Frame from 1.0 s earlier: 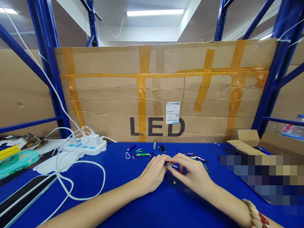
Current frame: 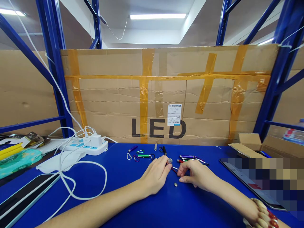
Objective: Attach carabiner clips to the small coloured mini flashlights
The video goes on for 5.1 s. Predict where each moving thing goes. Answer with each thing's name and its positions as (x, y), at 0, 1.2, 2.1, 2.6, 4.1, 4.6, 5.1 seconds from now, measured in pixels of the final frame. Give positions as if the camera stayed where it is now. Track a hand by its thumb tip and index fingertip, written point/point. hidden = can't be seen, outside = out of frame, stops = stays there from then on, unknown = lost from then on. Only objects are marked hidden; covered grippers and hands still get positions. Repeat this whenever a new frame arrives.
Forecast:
silver button battery: (176, 185) (176, 185) (176, 185) (176, 185) (175, 185) (177, 154) (172, 162)
right hand: (181, 179)/(179, 177) (175, 162)/(172, 163) (174, 165)/(173, 167) (173, 167)/(172, 171) (176, 184)/(176, 186) (179, 157)/(175, 156) (177, 163)/(173, 165)

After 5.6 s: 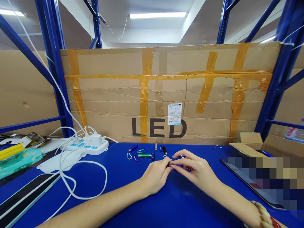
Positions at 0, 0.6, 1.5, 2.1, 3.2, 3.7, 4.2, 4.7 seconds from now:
purple mini flashlight: (169, 164) (165, 158) (168, 161) (168, 163) (161, 156) (164, 162) (162, 158) (161, 160)
left hand: (171, 167)/(173, 169) (166, 159)/(167, 163) (170, 163)/(171, 166) (171, 165)/(171, 169) (164, 157)/(164, 158) (167, 167)/(167, 164) (167, 168)/(166, 164) (172, 169)/(169, 162)
right hand: (175, 165)/(172, 166) (173, 173)/(167, 169) (174, 171)/(173, 172) (176, 164)/(170, 162) (185, 153)/(180, 153) (179, 162)/(175, 164) (177, 167)/(171, 169) (172, 173)/(169, 172)

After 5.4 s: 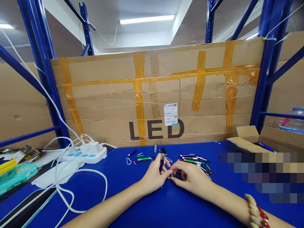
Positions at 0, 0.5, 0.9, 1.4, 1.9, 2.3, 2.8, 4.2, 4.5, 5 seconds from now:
purple mini flashlight: (161, 163) (159, 157) (159, 158) (162, 160) (167, 163) (169, 166) (171, 171) (169, 165) (169, 166) (170, 167)
left hand: (174, 170)/(169, 165) (164, 155)/(164, 164) (164, 156)/(164, 164) (169, 160)/(169, 164) (170, 163)/(172, 167) (172, 168)/(174, 172) (173, 172)/(175, 177) (170, 166)/(175, 163) (171, 168)/(176, 167) (171, 169)/(177, 167)
right hand: (175, 178)/(172, 176) (175, 177)/(175, 176) (174, 170)/(171, 172) (173, 163)/(173, 164) (173, 159)/(173, 161) (175, 164)/(176, 168) (175, 173)/(179, 174) (175, 164)/(174, 164) (176, 165)/(175, 166) (175, 165)/(175, 167)

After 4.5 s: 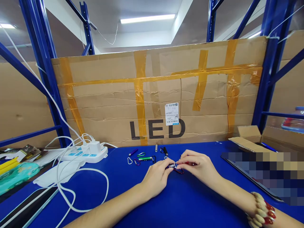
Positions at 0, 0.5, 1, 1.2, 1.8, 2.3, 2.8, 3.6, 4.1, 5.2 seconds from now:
purple mini flashlight: (171, 166) (171, 167) (171, 167) (171, 167) (172, 169) (172, 170) (173, 171) (174, 172) (172, 169) (174, 172)
left hand: (172, 167)/(177, 167) (173, 169)/(178, 167) (173, 169)/(178, 167) (172, 169)/(177, 166) (172, 170)/(178, 170) (174, 174)/(178, 168) (173, 174)/(177, 171) (174, 175)/(178, 172) (173, 171)/(177, 170) (175, 174)/(177, 175)
right hand: (177, 165)/(177, 166) (177, 165)/(177, 167) (176, 164)/(177, 166) (176, 164)/(177, 166) (175, 167)/(179, 171) (176, 169)/(179, 172) (174, 171)/(178, 176) (173, 174)/(185, 178) (173, 167)/(178, 170) (177, 170)/(177, 173)

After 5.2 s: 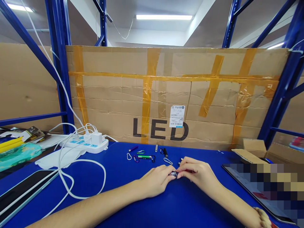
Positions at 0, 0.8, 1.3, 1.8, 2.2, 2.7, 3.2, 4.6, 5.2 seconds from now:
left hand: (174, 176)/(176, 178) (173, 179)/(174, 180) (173, 179)/(174, 178) (172, 173)/(172, 174) (171, 171)/(172, 172) stops
right hand: (176, 172)/(176, 175) (174, 174)/(177, 178) (172, 175)/(182, 183) (172, 169)/(177, 176) (172, 166)/(175, 175) (172, 167)/(171, 168) (172, 166)/(171, 168) (173, 166)/(185, 181) (170, 178)/(176, 189)

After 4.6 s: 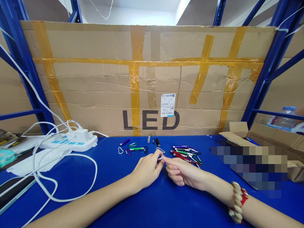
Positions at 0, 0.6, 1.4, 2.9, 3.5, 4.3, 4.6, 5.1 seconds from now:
right hand: (163, 156)/(175, 168) (161, 168)/(167, 177) (161, 180)/(158, 186) (161, 192)/(156, 190) stops

